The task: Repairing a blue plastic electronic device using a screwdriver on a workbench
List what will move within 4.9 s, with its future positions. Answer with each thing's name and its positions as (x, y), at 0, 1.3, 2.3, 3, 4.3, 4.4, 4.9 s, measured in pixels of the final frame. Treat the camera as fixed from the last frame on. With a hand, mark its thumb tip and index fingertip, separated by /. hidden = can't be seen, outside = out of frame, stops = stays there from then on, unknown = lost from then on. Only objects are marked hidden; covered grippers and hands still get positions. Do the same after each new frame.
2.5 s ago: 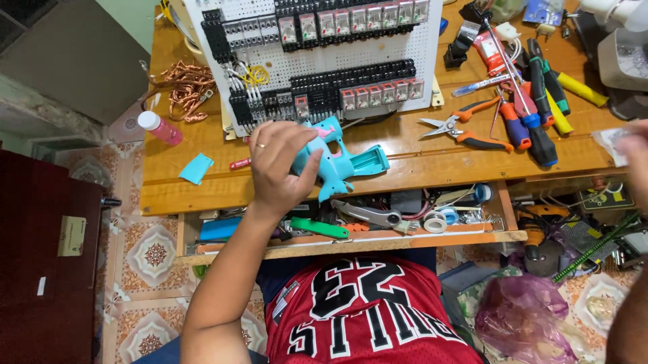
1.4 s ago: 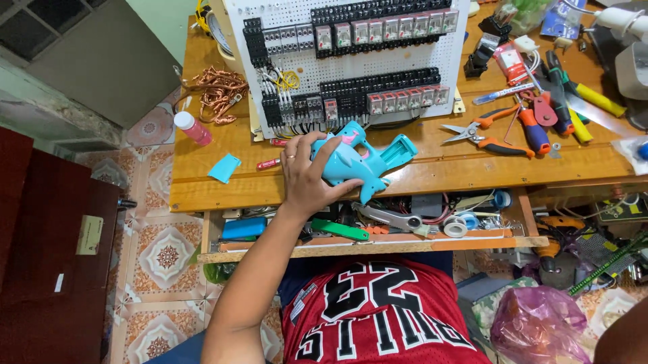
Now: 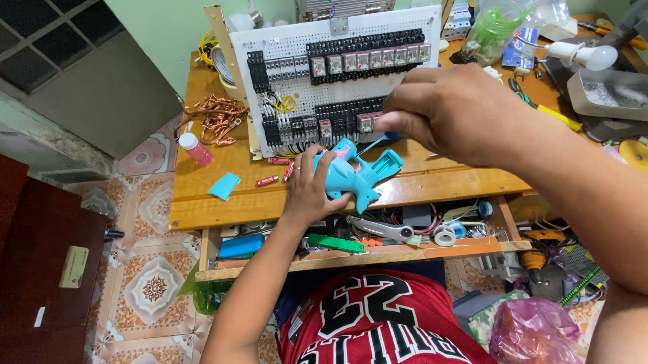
long screwdriver with blue and black handle: (391, 135) (389, 130) (394, 120) (395, 122) (393, 121) (391, 119) (395, 122)
left hand: (348, 195)/(334, 153) (348, 194)/(337, 156) (352, 160)/(364, 136) (351, 160)/(359, 146) (360, 158)/(361, 154) (363, 152)/(367, 152) (368, 151)/(365, 148)
right hand: (381, 125)/(390, 116) (393, 119)/(387, 103) (385, 139)/(401, 111) (418, 125)/(396, 107) (387, 130)/(397, 94) (377, 139)/(383, 119) (378, 138)/(373, 135)

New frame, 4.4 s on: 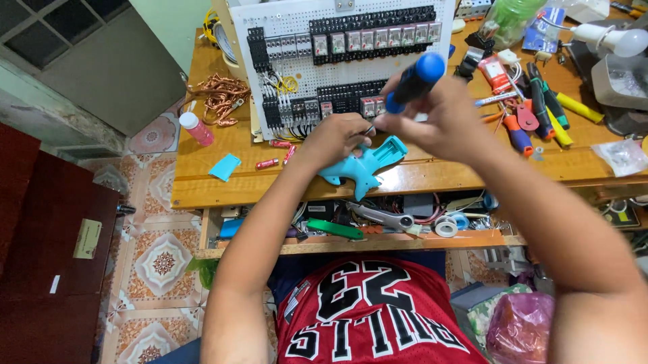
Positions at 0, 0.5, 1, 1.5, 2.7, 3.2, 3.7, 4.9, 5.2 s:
blue plastic dolphin bubble gun: (356, 165) (354, 165) (356, 166) (358, 165) (367, 149) (356, 155) (350, 157) (353, 154) (353, 153)
long screwdriver with blue and black handle: (395, 103) (401, 106) (423, 107) (555, 81) (436, 138) (392, 171) (389, 176) (489, 152) (487, 148)
left hand: (366, 138)/(370, 138) (370, 137)/(367, 134) (351, 144)/(355, 139) (353, 141)/(360, 140) (377, 181)/(373, 162) (377, 194)/(368, 174) (366, 176)/(362, 181) (381, 184)/(367, 162) (382, 187)/(367, 160)
right hand: (377, 124)/(384, 103) (380, 123)/(374, 120) (389, 122)/(392, 120) (495, 91)/(486, 93) (411, 147)/(403, 153) (370, 181)/(371, 181) (369, 187)/(377, 180) (450, 156)/(434, 162) (449, 154)/(434, 161)

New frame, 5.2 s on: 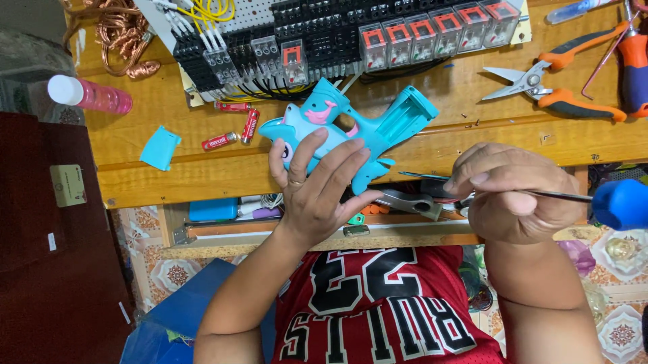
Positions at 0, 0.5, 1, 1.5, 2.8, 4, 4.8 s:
blue plastic dolphin bubble gun: (344, 135) (345, 137) (343, 137) (340, 138) (337, 139) (334, 148) (341, 132)
long screwdriver with blue and black handle: (605, 202) (526, 238) (446, 222) (452, 330) (452, 337) (444, 217) (441, 233)
left hand: (389, 190)/(366, 153) (387, 193)/(367, 154) (383, 198)/(368, 166) (374, 187)/(373, 187) (384, 207)/(372, 179) (397, 198)/(391, 198) (355, 190)/(358, 167)
right hand: (518, 202)/(480, 183) (449, 226)/(427, 204) (385, 219)/(379, 211) (442, 317)/(608, 303) (463, 354)/(485, 325) (394, 219)/(409, 211) (392, 232)/(397, 227)

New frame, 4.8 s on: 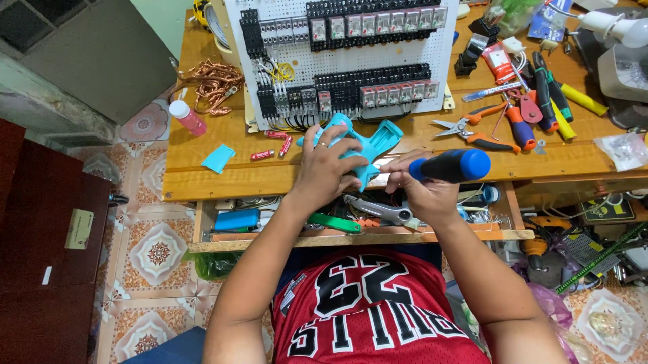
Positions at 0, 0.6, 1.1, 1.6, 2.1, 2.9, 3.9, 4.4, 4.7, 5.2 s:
blue plastic dolphin bubble gun: (350, 149) (350, 147) (350, 148) (350, 147) (351, 142) (343, 148) (341, 159) (343, 154) (351, 154) (350, 156)
long screwdriver with blue and black handle: (417, 170) (417, 166) (423, 169) (459, 168) (519, 147) outside (496, 221) (479, 183) (473, 143) (433, 136)
left hand: (360, 184)/(363, 163) (358, 183)/(364, 169) (359, 184)/(366, 169) (360, 185)/(365, 168) (386, 170)/(381, 154) (439, 140)/(431, 143) (326, 186)/(311, 143) (336, 185)/(314, 139) (348, 186)/(322, 139) (347, 188)/(321, 141)
right hand: (389, 172)/(392, 171) (391, 170)/(386, 168) (401, 171)/(390, 170) (433, 170)/(416, 171) (486, 153)/(463, 155) (623, 200)/(608, 196) (538, 232)/(517, 220) (522, 181)/(489, 185) (446, 145)/(420, 152) (408, 136)/(390, 150)

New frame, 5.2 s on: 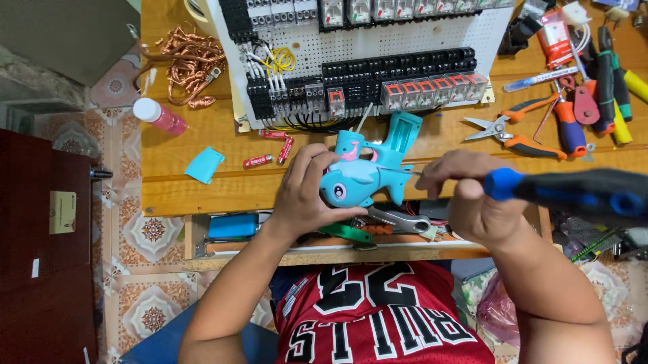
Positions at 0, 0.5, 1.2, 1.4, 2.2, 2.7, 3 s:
long screwdriver with blue and black handle: (498, 184) (478, 158) (473, 153) (474, 164) (480, 183) (475, 187) (479, 181)
left hand: (367, 212)/(336, 157) (386, 209)/(372, 164) (392, 166)/(382, 169) (390, 165)/(382, 163) (392, 164)/(385, 157) (393, 167)/(387, 154) (393, 167)/(388, 151)
right hand: (466, 188)/(430, 184) (439, 165)/(408, 176) (499, 120)/(576, 98) (504, 154)/(540, 110) (496, 160)/(504, 131) (459, 175)/(488, 137) (466, 167)/(496, 130)

